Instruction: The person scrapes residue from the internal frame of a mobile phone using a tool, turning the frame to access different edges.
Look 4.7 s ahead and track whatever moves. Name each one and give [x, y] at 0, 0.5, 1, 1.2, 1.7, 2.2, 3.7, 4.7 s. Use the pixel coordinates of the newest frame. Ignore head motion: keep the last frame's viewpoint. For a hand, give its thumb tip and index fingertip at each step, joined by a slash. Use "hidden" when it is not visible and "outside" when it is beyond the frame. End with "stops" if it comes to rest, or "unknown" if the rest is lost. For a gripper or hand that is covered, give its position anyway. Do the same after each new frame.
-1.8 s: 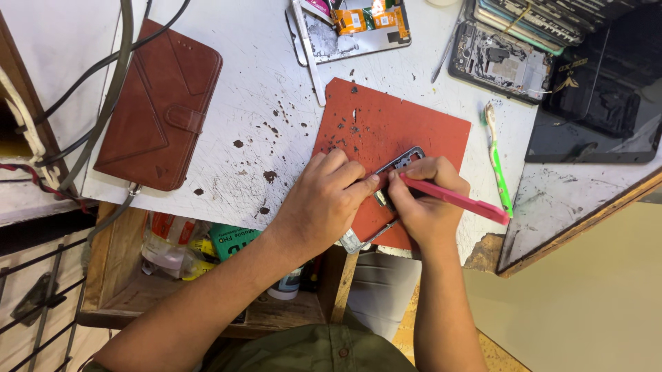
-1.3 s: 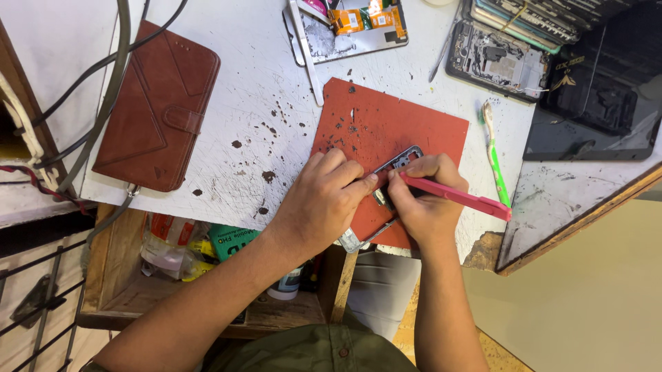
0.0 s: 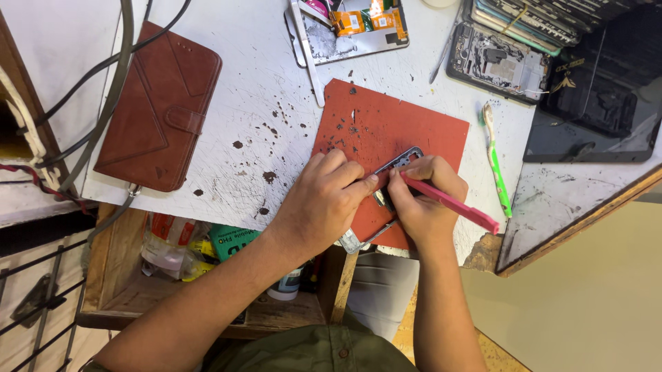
pink craft knife: [448, 200] [473, 198] [467, 228] [491, 225] [477, 215] [466, 196] [447, 196] [447, 193]
grey phone internal frame: [379, 200] [381, 200] [395, 201] [388, 201] [385, 200] [384, 201] [378, 197] [377, 199]
left hand: [372, 186]/[370, 185] [366, 189]/[373, 180] [392, 223]/[400, 191] [381, 197]/[373, 193] [382, 171]/[371, 173] [385, 175]/[380, 166] [376, 170]/[368, 174] [376, 172]/[369, 176]
right hand: [394, 171]/[411, 181] [408, 171]/[434, 175] [402, 220]/[416, 212] [422, 208]/[437, 205] [431, 182]/[443, 183] [408, 180]/[442, 159] [392, 168]/[405, 174] [394, 168]/[408, 176]

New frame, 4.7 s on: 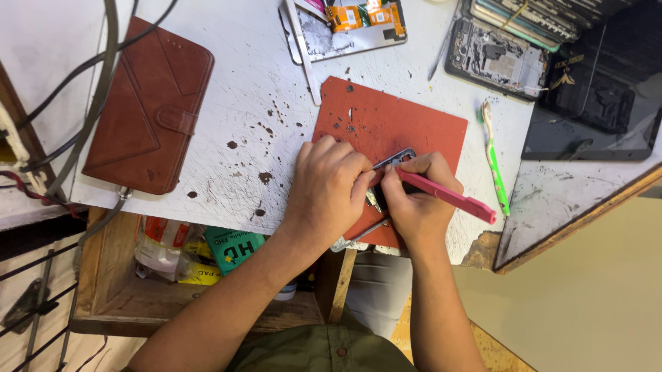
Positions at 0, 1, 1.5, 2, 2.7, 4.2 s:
pink craft knife: [443, 193] [447, 157] [449, 167] [458, 168] [449, 169] [479, 189]
right hand: [389, 169]/[403, 177] [385, 170]/[411, 154] [387, 170]/[410, 161] [394, 167]/[418, 161] [388, 168]/[409, 161] [410, 167]/[438, 168]

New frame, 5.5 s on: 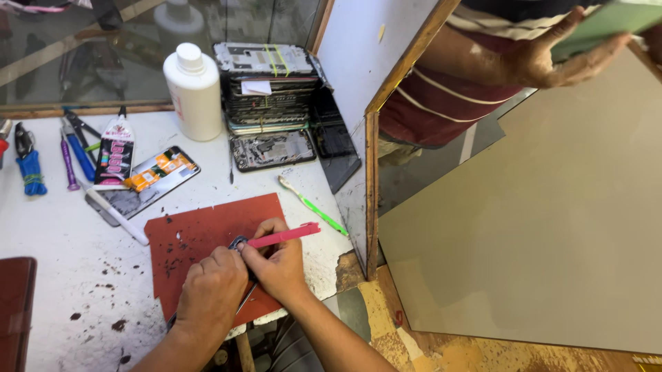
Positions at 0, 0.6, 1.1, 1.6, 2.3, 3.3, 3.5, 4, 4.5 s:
pink craft knife: [281, 236] [292, 233] [294, 231] [297, 237] [275, 235] [273, 238] [274, 240] [277, 246] [279, 244]
left hand: [225, 263]/[223, 269] [228, 264]/[226, 263] [220, 251]/[216, 253] [189, 249]/[173, 235] [221, 267]/[213, 266] [211, 269]/[202, 265] [212, 269]/[204, 274] stops
right hand: [242, 245]/[257, 242] [249, 243]/[264, 236] [253, 242]/[269, 233] [260, 238]/[268, 229] [238, 258]/[248, 245] [236, 259]/[245, 245] [234, 260]/[244, 248] [235, 253]/[245, 248] [237, 254]/[246, 249]

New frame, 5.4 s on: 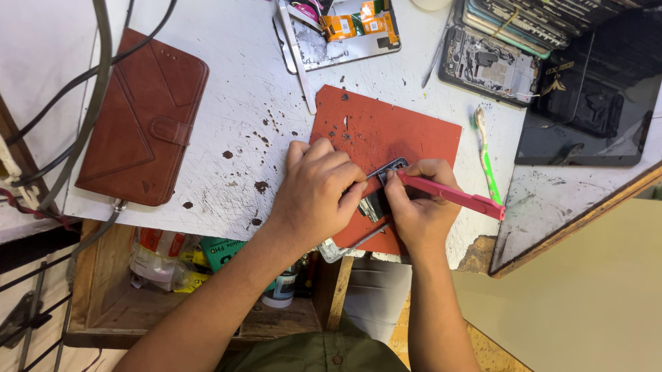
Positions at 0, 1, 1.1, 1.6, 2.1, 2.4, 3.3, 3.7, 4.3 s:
right hand: [390, 175]/[407, 176] [400, 177]/[422, 172] [398, 177]/[419, 171] [398, 174]/[415, 174] stops

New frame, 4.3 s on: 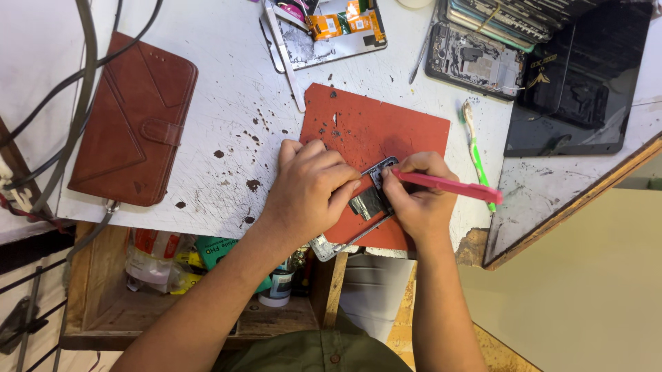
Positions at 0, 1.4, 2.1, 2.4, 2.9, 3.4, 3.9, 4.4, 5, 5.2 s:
pink craft knife: [445, 185] [445, 183] [447, 182] [449, 184] [446, 183] [443, 184] [446, 186] [466, 188] [451, 187] [434, 174]
grey phone internal frame: [356, 209] [356, 208] [356, 208] [356, 209] [355, 208] [355, 208] [356, 211] [350, 216] [345, 213] [342, 213]
left hand: [357, 184]/[352, 184] [357, 184]/[352, 183] [357, 184]/[353, 183] [356, 183]/[352, 185] [357, 184]/[351, 185] [356, 183]/[351, 184] [356, 184]/[351, 186] [349, 190]/[337, 191] [352, 177]/[330, 179] [355, 187]/[346, 178]
right hand: [387, 169]/[405, 170] [391, 166]/[406, 169] [389, 170]/[404, 172] [393, 167]/[407, 169] [391, 166]/[407, 168] [387, 167]/[402, 169] [387, 170]/[404, 172] [412, 175]/[431, 170] [394, 180]/[405, 172] [377, 175]/[396, 167]

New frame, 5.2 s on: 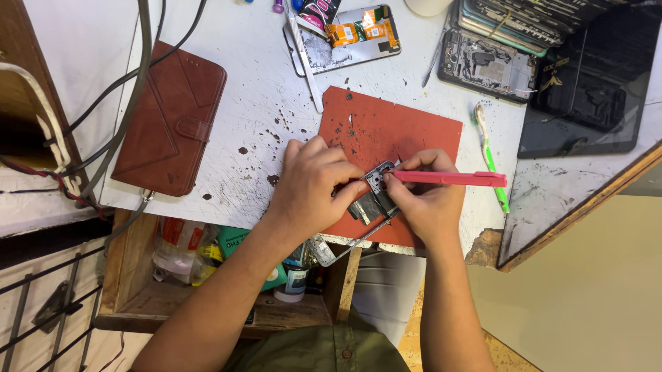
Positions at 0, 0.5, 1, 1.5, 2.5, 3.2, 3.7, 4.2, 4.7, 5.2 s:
pink craft knife: [446, 178] [441, 192] [441, 188] [443, 191] [441, 192] [438, 192] [482, 204] [465, 215] [464, 212] [450, 189]
grey phone internal frame: [355, 213] [352, 214] [351, 215] [351, 214] [349, 214] [350, 213] [363, 218] [368, 218] [362, 213] [359, 216]
left hand: [368, 187]/[360, 179] [362, 188]/[355, 187] [359, 187]/[354, 186] [359, 187]/[354, 186] [358, 187]/[351, 187] [358, 187]/[353, 186] [375, 190]/[370, 168] [393, 168]/[387, 167] [370, 150]/[355, 143] [373, 190]/[371, 179]
right hand: [390, 177]/[408, 170] [390, 169]/[400, 172] [383, 174]/[396, 176] [387, 170]/[399, 176] [387, 170]/[398, 176] [391, 168]/[402, 177] [437, 178]/[449, 171] [424, 187]/[429, 180] [420, 187]/[426, 178] [394, 179]/[409, 175]

